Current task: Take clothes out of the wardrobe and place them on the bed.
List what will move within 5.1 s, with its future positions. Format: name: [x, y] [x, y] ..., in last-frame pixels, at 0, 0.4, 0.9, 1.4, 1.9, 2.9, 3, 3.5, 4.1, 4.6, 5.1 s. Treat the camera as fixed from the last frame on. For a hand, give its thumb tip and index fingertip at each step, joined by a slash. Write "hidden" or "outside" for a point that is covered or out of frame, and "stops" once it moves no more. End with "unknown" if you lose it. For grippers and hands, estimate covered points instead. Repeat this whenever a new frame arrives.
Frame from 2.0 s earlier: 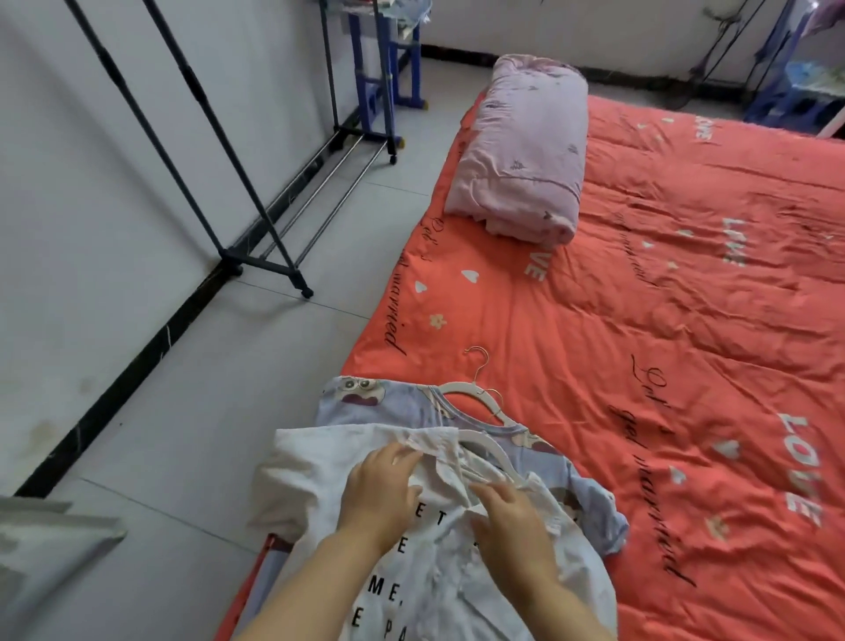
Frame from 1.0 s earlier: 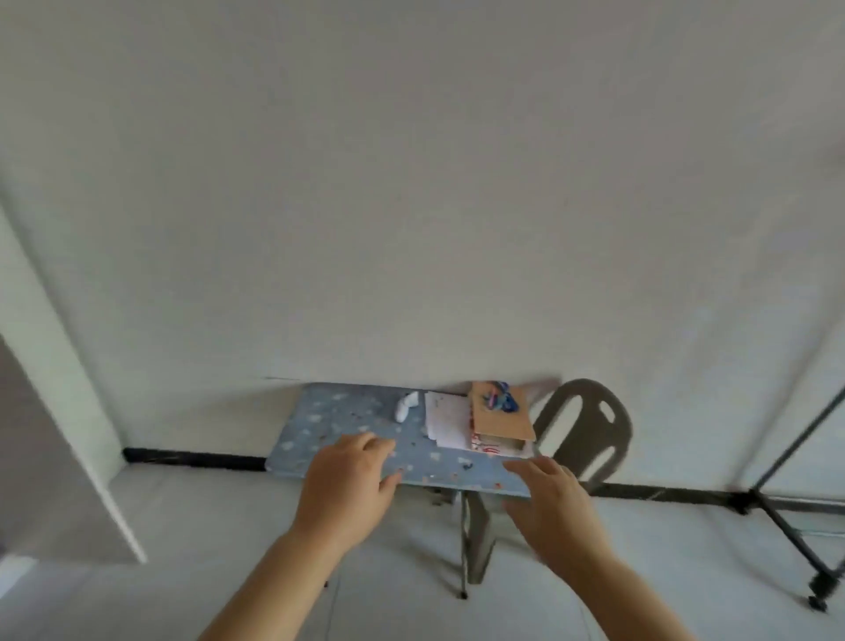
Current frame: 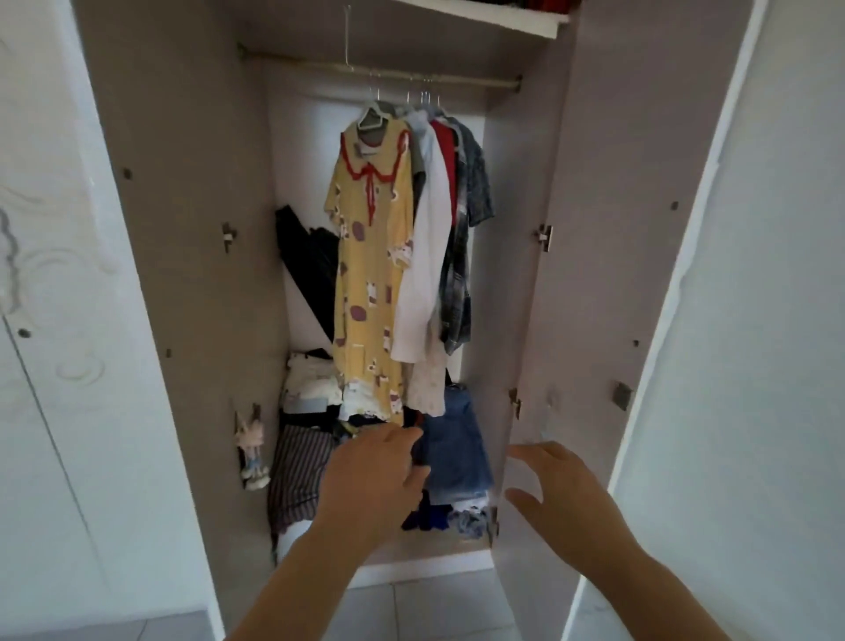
yellow dress with red trim on hanger: [371, 264] [371, 264] [371, 264] [371, 264] [418, 223] [406, 241] [404, 256] [392, 293] [404, 335] [442, 378] [558, 498]
left hand: [433, 450]/[431, 406] [392, 321]/[384, 310] [379, 229]/[372, 208] [358, 170]/[353, 154] [353, 158]/[353, 145] [362, 138]/[356, 121] [363, 149]/[361, 137] [370, 188]/[370, 177] [367, 222]/[370, 207] [395, 253]/[404, 233] [520, 325]/[540, 294]
right hand: [500, 478]/[498, 431] [433, 334]/[431, 309] [394, 230]/[387, 213] [368, 153]/[356, 134] [378, 120]/[376, 99] [382, 132]/[382, 122] [385, 145]/[384, 135] [395, 187]/[393, 180] [395, 220]/[394, 211] [433, 253]/[436, 239] [576, 323]/[583, 308]

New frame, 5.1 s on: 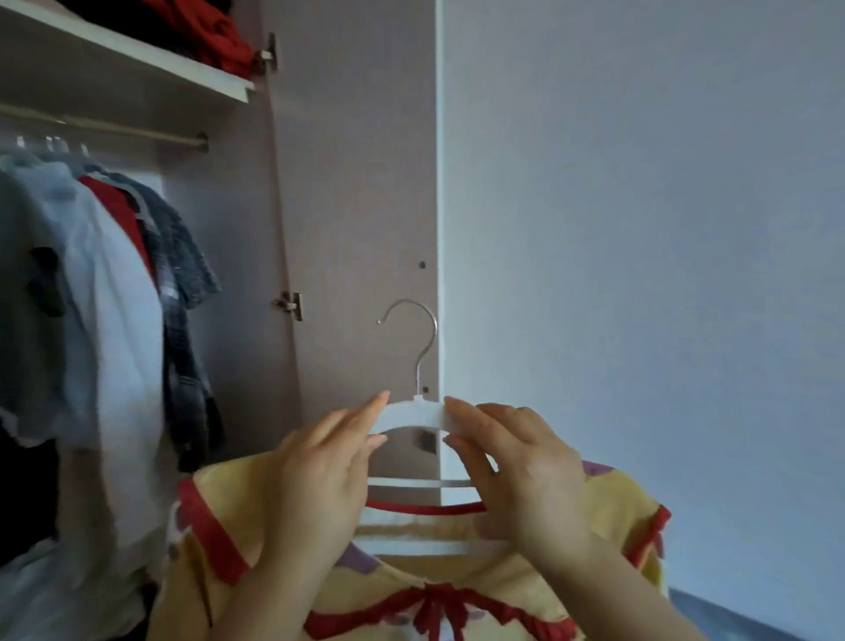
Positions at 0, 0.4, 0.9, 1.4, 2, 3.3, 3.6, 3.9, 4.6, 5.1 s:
yellow dress with red trim on hanger: [429, 588] outside hidden hidden hidden hidden hidden hidden hidden hidden
left hand: [368, 440]/[382, 396] [645, 597]/[652, 537] unknown
right hand: [455, 423]/[449, 401] outside/[809, 620] unknown

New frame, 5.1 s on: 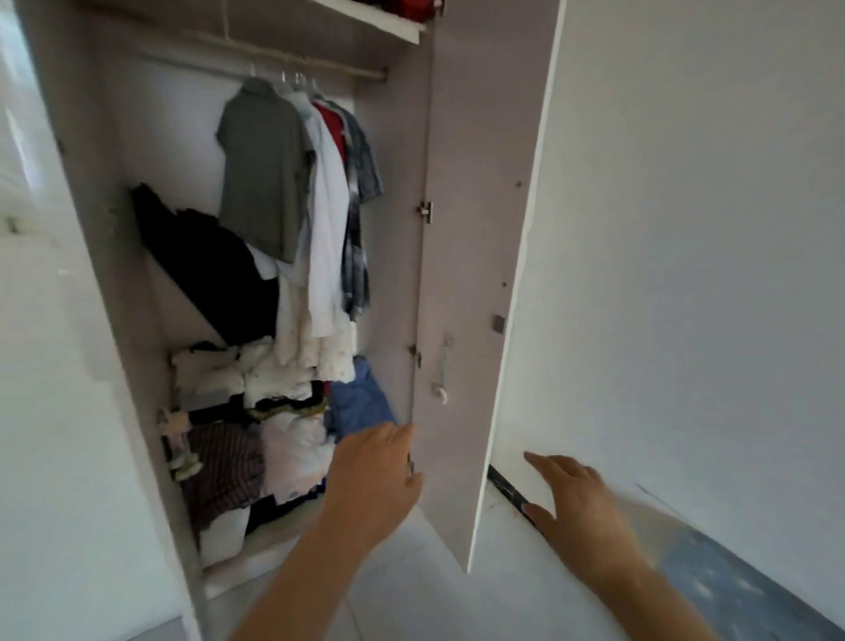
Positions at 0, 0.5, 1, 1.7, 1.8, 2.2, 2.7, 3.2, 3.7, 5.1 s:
olive green shirt on hanger: [264, 172] [264, 172] [264, 172] [264, 172] [264, 172] [264, 172] [270, 150] [274, 145] [272, 155] [393, 308]
left hand: [429, 452]/[417, 406] [335, 321]/[321, 289] [301, 239]/[289, 215] [274, 159]/[260, 140] [269, 150]/[256, 131] [255, 127]/[242, 107] [253, 113]/[236, 80] [249, 103]/[239, 73] [247, 118]/[235, 88] [374, 251]/[374, 228]
right hand: [517, 491]/[518, 436] [384, 333]/[377, 302] [325, 248]/[322, 224] [280, 142]/[272, 120] [275, 130]/[266, 108] [266, 106]/[263, 82] [276, 125]/[278, 92] [282, 112]/[283, 88] [280, 119]/[282, 96] [409, 259]/[417, 236]

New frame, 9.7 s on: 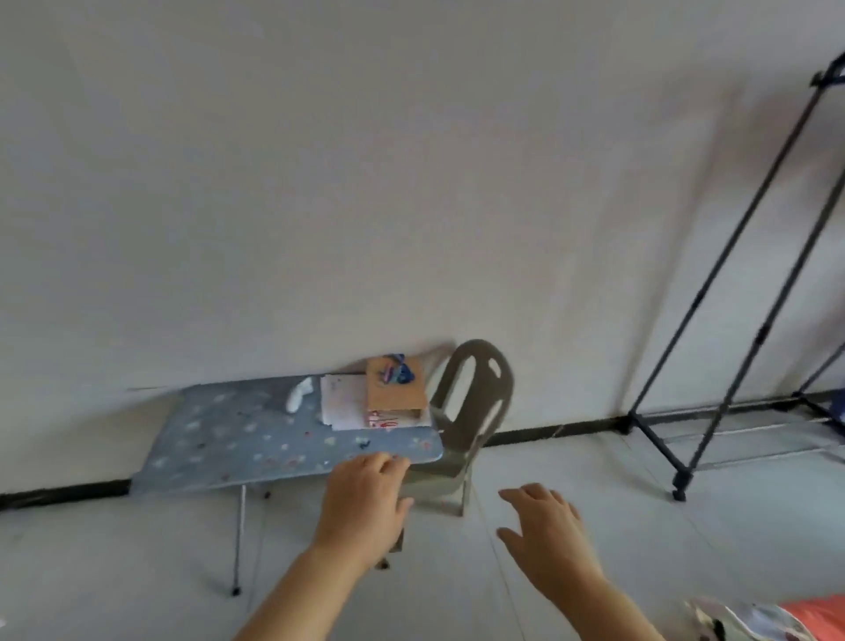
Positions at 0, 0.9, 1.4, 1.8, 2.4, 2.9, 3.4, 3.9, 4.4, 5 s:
left hand: [415, 517]/[408, 471] outside unknown
right hand: [491, 516]/[491, 474] outside outside unknown

